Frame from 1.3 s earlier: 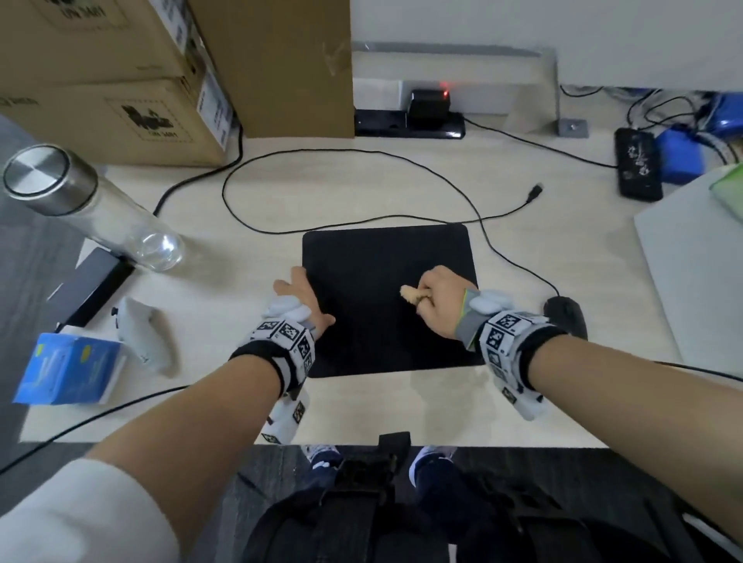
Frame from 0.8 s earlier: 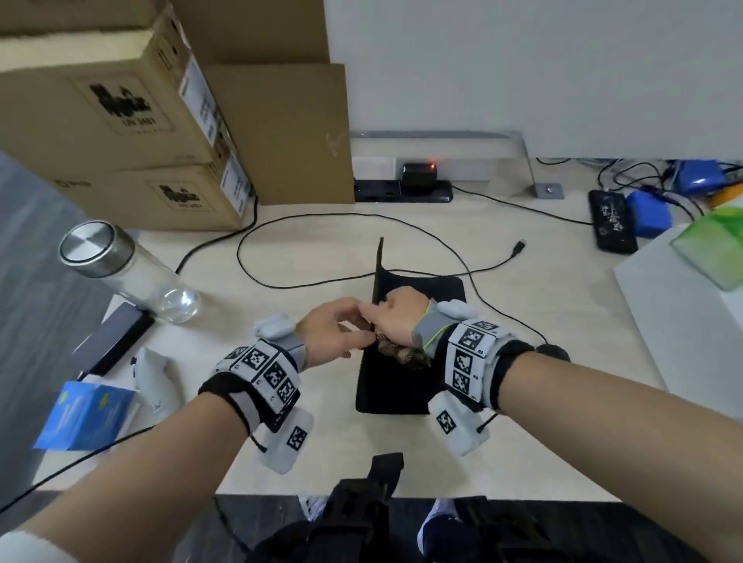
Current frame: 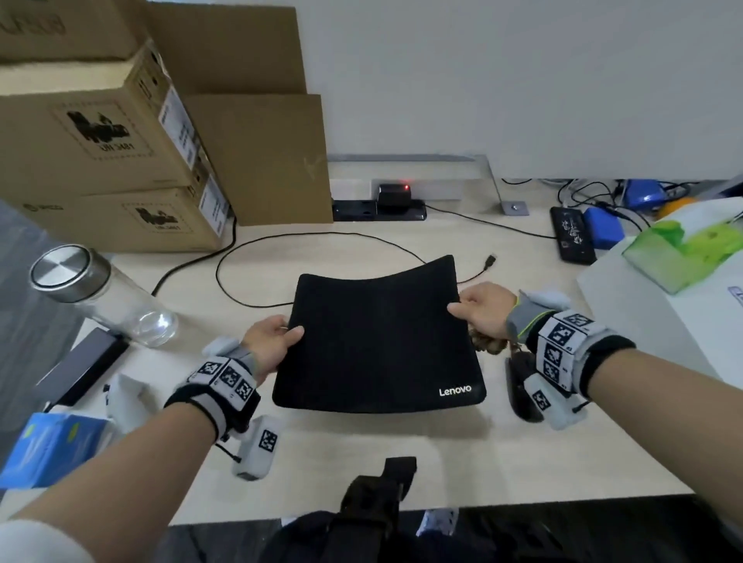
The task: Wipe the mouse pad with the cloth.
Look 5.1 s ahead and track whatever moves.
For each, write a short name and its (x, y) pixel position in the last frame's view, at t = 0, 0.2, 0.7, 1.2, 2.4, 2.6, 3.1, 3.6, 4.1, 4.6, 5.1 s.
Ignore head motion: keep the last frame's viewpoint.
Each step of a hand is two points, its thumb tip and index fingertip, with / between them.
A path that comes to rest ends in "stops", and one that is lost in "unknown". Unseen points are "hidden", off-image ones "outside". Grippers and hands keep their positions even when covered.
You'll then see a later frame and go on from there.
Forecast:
black Lenovo mouse pad: (377, 342) (376, 365) (367, 380) (369, 384) (356, 384) (357, 386) (363, 384) (408, 404) (423, 402) (448, 396) (470, 387)
small tan cloth with loop: (489, 341) (488, 385) (429, 320) (401, 447) (337, 390) (396, 344) (450, 409) (475, 410) (502, 410) (537, 424) (553, 408)
black wired mouse: (521, 389) (521, 389) (521, 389) (521, 389) (521, 389) (521, 389) (521, 389) (526, 390) (490, 364) (507, 374) (507, 374)
left hand: (300, 330)/(303, 334) (301, 356)/(299, 357) (348, 438)/(362, 364) (355, 450)/(367, 372) (268, 398)/(267, 381) (289, 388)/(276, 369) (300, 377)/(296, 367) (342, 402)/(346, 395) (357, 396)/(365, 390) (377, 394)/(372, 400) (400, 384)/(398, 387)
right hand: (450, 302)/(472, 314) (449, 344)/(465, 360) (425, 332)/(426, 314) (425, 455)/(402, 447) (351, 403)/(341, 399) (395, 349)/(400, 356) (437, 375)/(445, 376) (513, 384)/(549, 379) (477, 370)/(504, 364) (528, 393)/(538, 404) (540, 371)/(558, 373)

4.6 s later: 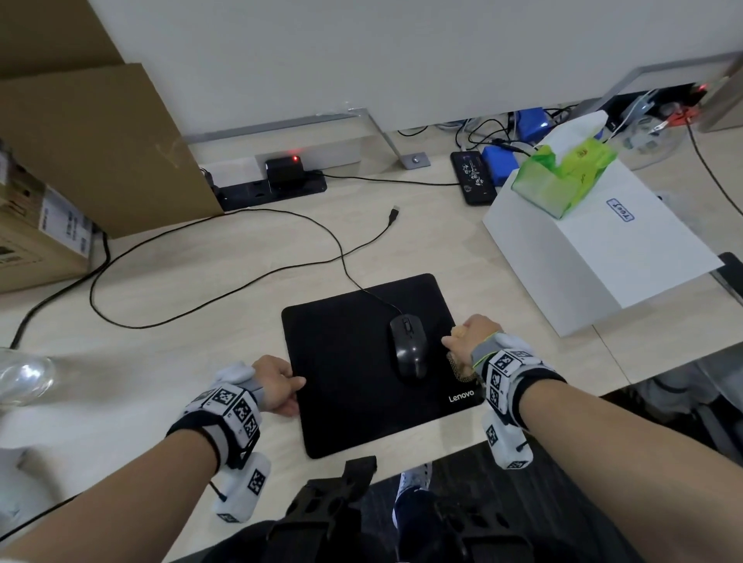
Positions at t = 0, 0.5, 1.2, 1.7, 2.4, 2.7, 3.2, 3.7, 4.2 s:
black Lenovo mouse pad: (376, 362) (396, 348) (404, 344) stops
small tan cloth with loop: (461, 367) (472, 348) (327, 312) (235, 315) (206, 296) (210, 311) (228, 325) (258, 367) (257, 367)
left hand: (300, 380)/(295, 388) (322, 363)/(319, 368) (269, 296)/(272, 302) (200, 302)/(194, 309) (165, 284)/(184, 276) (178, 301)/(179, 298) (202, 313)/(197, 332) (234, 391)/(234, 354) (251, 396)/(245, 342)
right hand: (448, 339)/(459, 347) (455, 315)/(473, 313) (312, 289)/(315, 284) (211, 292)/(225, 272) (194, 261)/(236, 266) (220, 283)/(239, 284) (235, 285)/(249, 303) (280, 369)/(271, 340) (270, 385)/(263, 339)

